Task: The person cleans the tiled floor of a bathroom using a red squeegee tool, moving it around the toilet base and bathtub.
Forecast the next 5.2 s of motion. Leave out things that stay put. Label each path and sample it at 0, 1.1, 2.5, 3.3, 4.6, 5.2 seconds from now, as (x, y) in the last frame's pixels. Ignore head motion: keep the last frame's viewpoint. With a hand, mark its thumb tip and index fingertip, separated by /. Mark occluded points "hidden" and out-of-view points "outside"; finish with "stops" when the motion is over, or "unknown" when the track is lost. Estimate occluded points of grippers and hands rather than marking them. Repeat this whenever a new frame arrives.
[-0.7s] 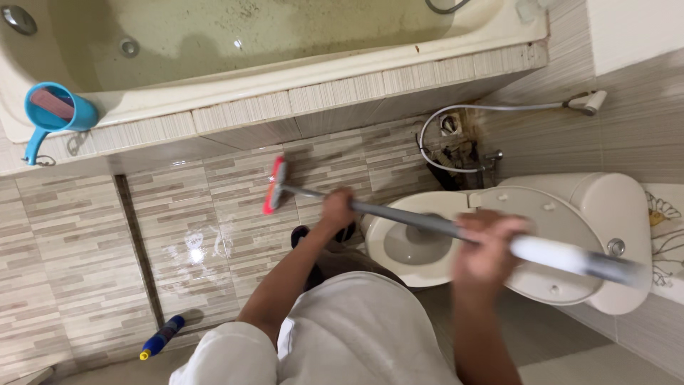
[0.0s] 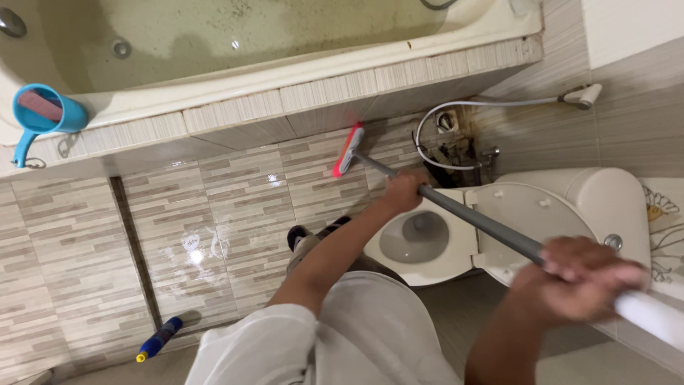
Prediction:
red floor squeegee with long grey handle: (465, 213) (484, 219) (350, 261) (288, 259) (315, 217) (300, 228)
left hand: (417, 192)/(421, 189) (429, 191)/(423, 191) (324, 233)/(322, 225) (278, 243)/(277, 238) (319, 203)/(318, 198) (294, 216)/(291, 210)
right hand: (618, 274)/(591, 268) (592, 249)/(575, 255) (360, 300)/(366, 312) (277, 284)/(291, 292) (303, 233)/(315, 237) (308, 251)/(321, 253)

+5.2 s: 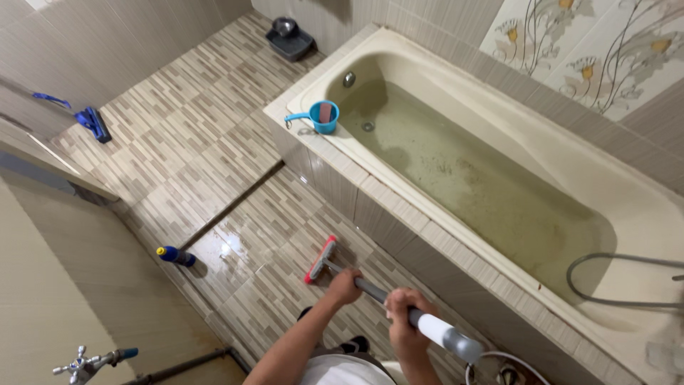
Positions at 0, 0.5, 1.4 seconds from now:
red floor squeegee with long grey handle: (375, 292) (407, 311) (380, 285)
left hand: (363, 287)/(365, 281) (388, 309)/(389, 305) (376, 290)/(378, 286)
right hand: (400, 296)/(400, 308) (431, 317)/(433, 325) (376, 269)/(378, 285)

